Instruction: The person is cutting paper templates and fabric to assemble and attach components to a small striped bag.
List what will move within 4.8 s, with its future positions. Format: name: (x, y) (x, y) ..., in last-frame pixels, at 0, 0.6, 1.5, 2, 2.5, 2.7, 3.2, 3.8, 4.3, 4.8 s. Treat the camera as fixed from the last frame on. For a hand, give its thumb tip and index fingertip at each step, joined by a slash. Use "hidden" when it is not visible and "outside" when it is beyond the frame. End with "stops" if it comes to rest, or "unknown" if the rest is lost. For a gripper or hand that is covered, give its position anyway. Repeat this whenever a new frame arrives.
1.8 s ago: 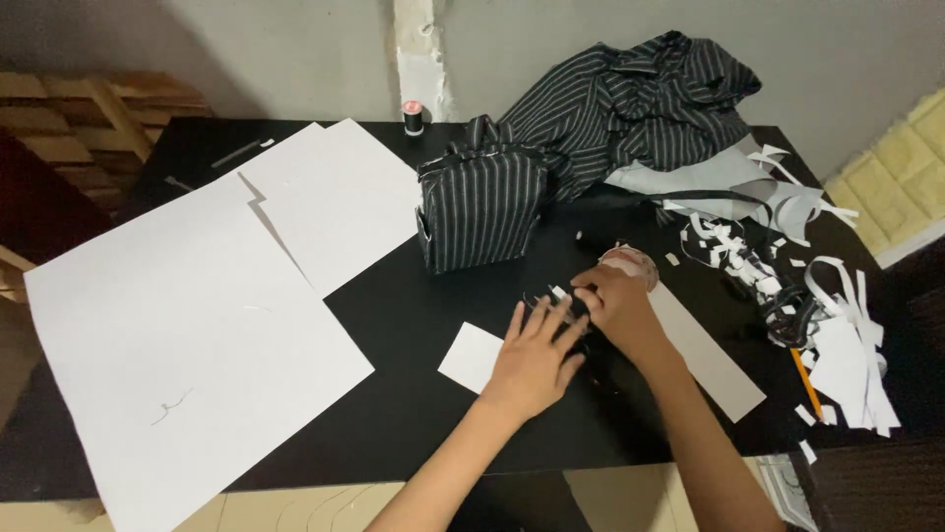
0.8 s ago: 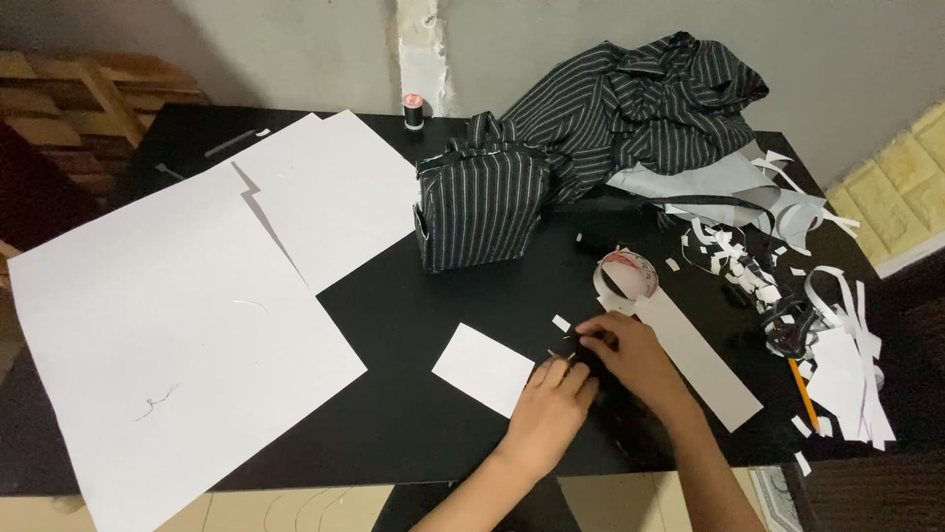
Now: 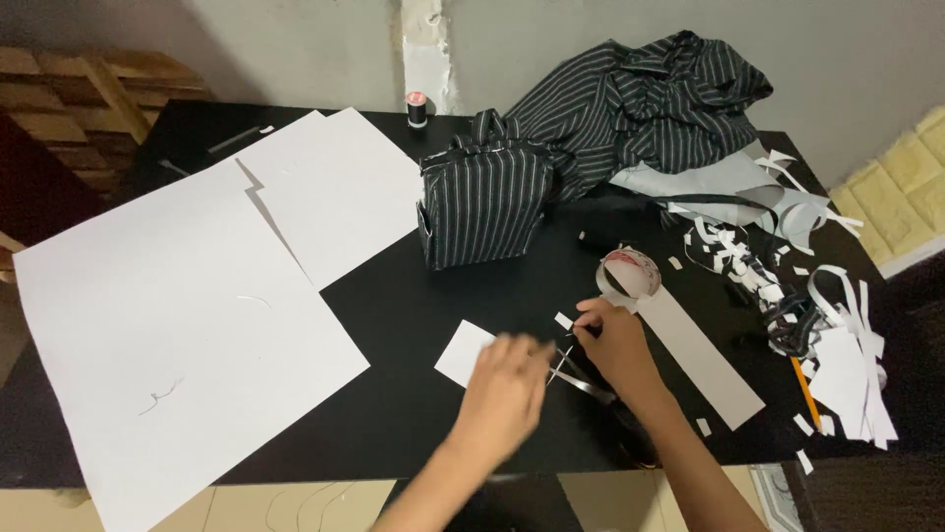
small white paper rectangle: (472, 359) (472, 359) (472, 359) (472, 359) (494, 371) (481, 378) (510, 361) (514, 368) (499, 361) (525, 303)
small piece of white tape: (564, 321) (566, 322) (564, 325) (578, 300) (648, 320) (627, 338) (534, 325) (537, 333) hidden hidden
left hand: (542, 371)/(553, 345) (561, 317)/(553, 316) (537, 319)/(557, 310) (559, 295)/(563, 292) (518, 364)/(527, 327) (498, 385)/(492, 351) (519, 339)/(530, 327) (525, 342)/(539, 336) (507, 339)/(519, 336) (358, 319)/(399, 309)
right hand: (577, 331)/(577, 311) (598, 320)/(597, 316) (606, 323)/(601, 325) (594, 314)/(596, 302) (652, 330)/(649, 332) (636, 346)/(630, 353) (544, 343)/(542, 343) (535, 345)/(540, 347) (520, 338)/(540, 324) (529, 315)/(542, 321)

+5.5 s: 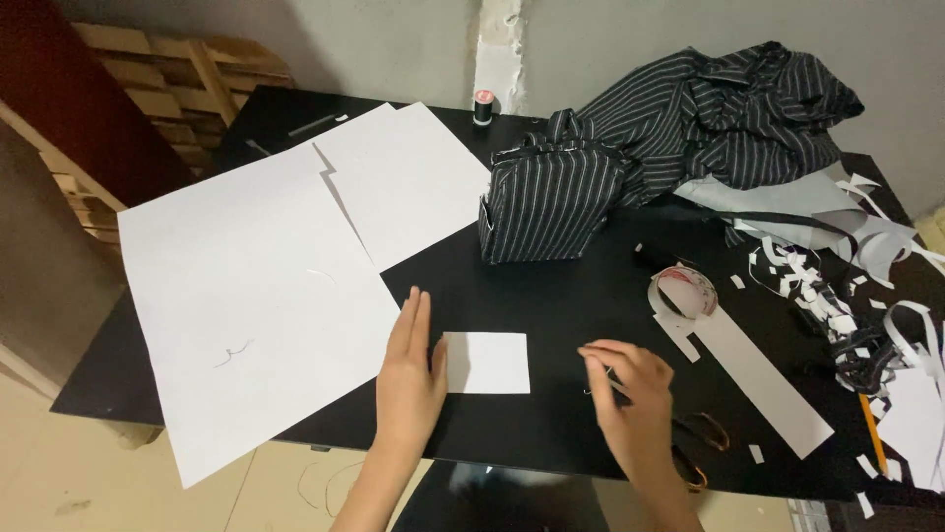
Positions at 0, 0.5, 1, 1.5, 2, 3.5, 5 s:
small striped bag: (549, 197) (549, 197) (549, 197) (549, 197) (410, 71) (392, 117) (392, 117)
black striped shirt: (721, 120) (721, 120) (721, 120) (721, 120) (762, 27) (754, 75) (634, 210)
right hand: (588, 363)/(579, 354) (897, 172)/(899, 151) (771, 131)/(765, 123) (659, 158)/(631, 94) outside outside (514, 398)/(507, 349)

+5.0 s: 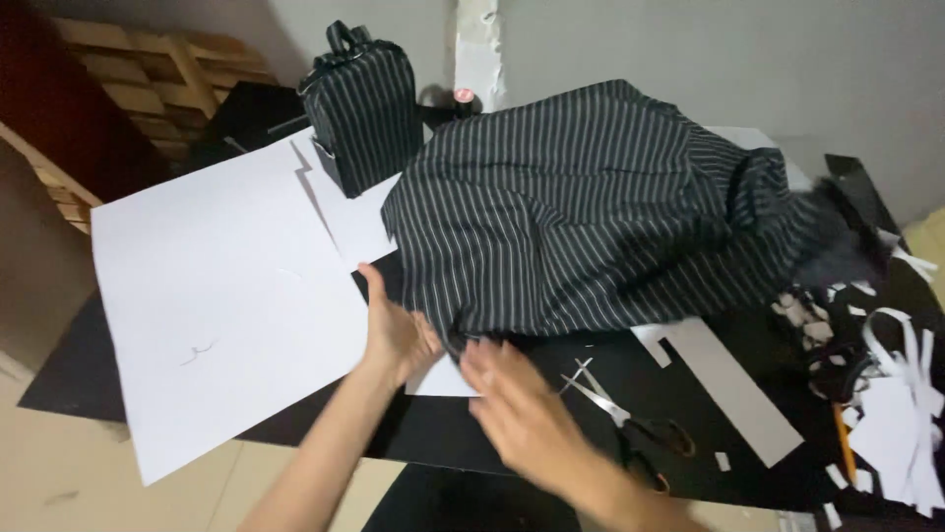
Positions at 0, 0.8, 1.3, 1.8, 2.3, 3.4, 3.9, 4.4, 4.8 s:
small white paper rectangle: (442, 380) (633, 356) (473, 372) (473, 383) (473, 387) stops
black striped shirt: (598, 219) (590, 250) stops
orange and black scissors: (622, 418) (622, 418) (622, 418) (622, 418) (628, 432) outside (557, 505) (551, 503) (549, 499)
left hand: (374, 260)/(452, 266) (440, 358)/(442, 366) (455, 409)/(412, 331) (453, 417)/(448, 361) (463, 426)/(460, 371) (469, 428)/(431, 361) stops
right hand: (465, 411)/(459, 360) (635, 364)/(626, 369) (491, 371)/(491, 364) (491, 382)/(490, 383) (655, 470)/(670, 444) outside (557, 507)/outside (545, 516)/outside (544, 499)/outside

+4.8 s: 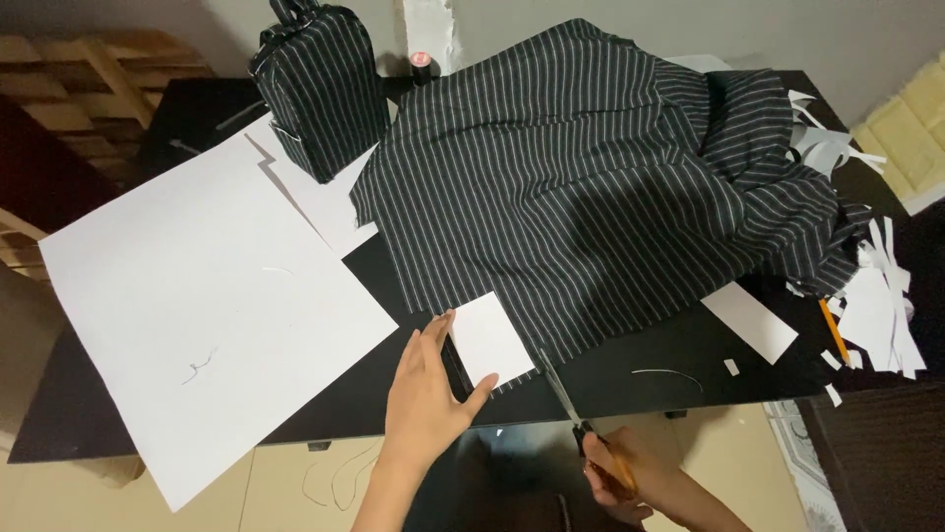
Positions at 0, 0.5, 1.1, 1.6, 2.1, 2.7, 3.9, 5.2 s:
small white paper rectangle: (490, 341) (490, 341) (490, 341) (490, 341) (490, 341) (490, 341) (490, 341) (462, 347)
orange and black scissors: (580, 427) (579, 427) (572, 416) (568, 406) (564, 400) (560, 392) (540, 352) (538, 327)
left hand: (496, 378)/(444, 323) (495, 377)/(445, 322) (496, 376)/(446, 325) (495, 376)/(446, 324) (494, 376)/(446, 324) (494, 376)/(445, 321) (495, 376)/(445, 322) (457, 381)/(417, 322)
right hand: (574, 429)/(600, 490) (572, 439)/(605, 490) (575, 414)/(588, 479) (563, 408)/(583, 458) (564, 402)/(586, 458) (563, 391)/(581, 454) (534, 356)/(566, 407) (540, 320)/(573, 371)

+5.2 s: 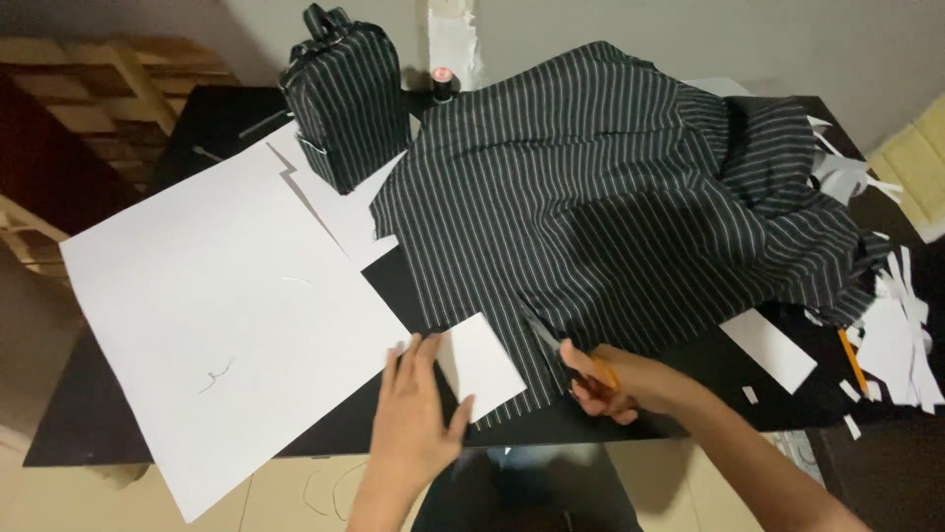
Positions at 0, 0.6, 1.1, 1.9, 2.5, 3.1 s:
small white paper rectangle: (481, 366) (448, 368) (446, 363) (418, 377) stops
orange and black scissors: (564, 353) (567, 300) (558, 281) (548, 288) (523, 298) (507, 306)
left hand: (475, 401)/(437, 340) (515, 354)/(520, 357) (515, 344)/(512, 342) (518, 346)/(508, 344) (520, 346)/(514, 345) (520, 344)/(515, 347)
right hand: (563, 344)/(594, 396) (564, 310)/(617, 313) (573, 295)/(605, 273) (563, 301)/(588, 280) (542, 313)/(566, 292) (536, 308)/(554, 296)

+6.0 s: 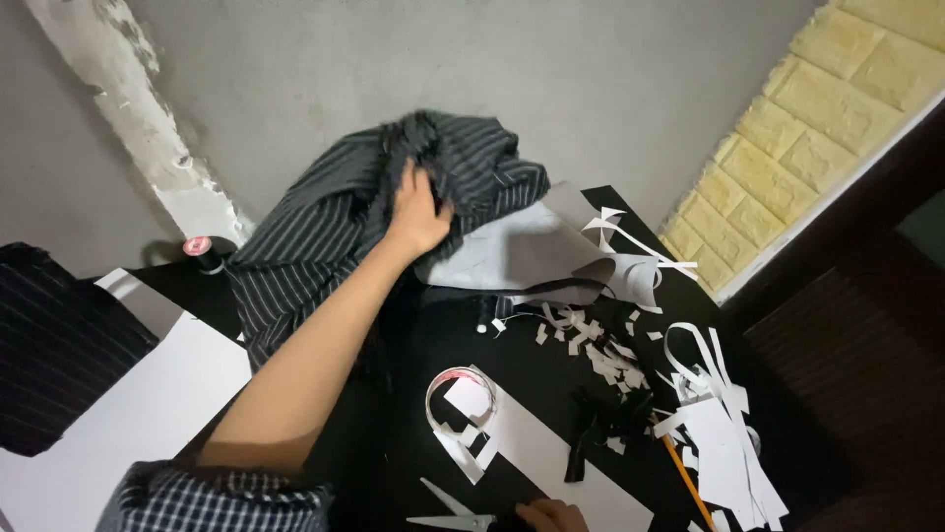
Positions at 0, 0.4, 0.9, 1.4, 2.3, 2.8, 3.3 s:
black striped shirt: (381, 207) (395, 240) stops
orange and black scissors: (487, 523) (487, 516) (470, 516) (448, 530) outside stops
left hand: (451, 201)/(427, 172) (400, 372)/(415, 346) outside outside outside outside outside
right hand: (525, 531)/(514, 505) outside/(518, 490) outside/(504, 489) outside/(498, 496) outside outside outside

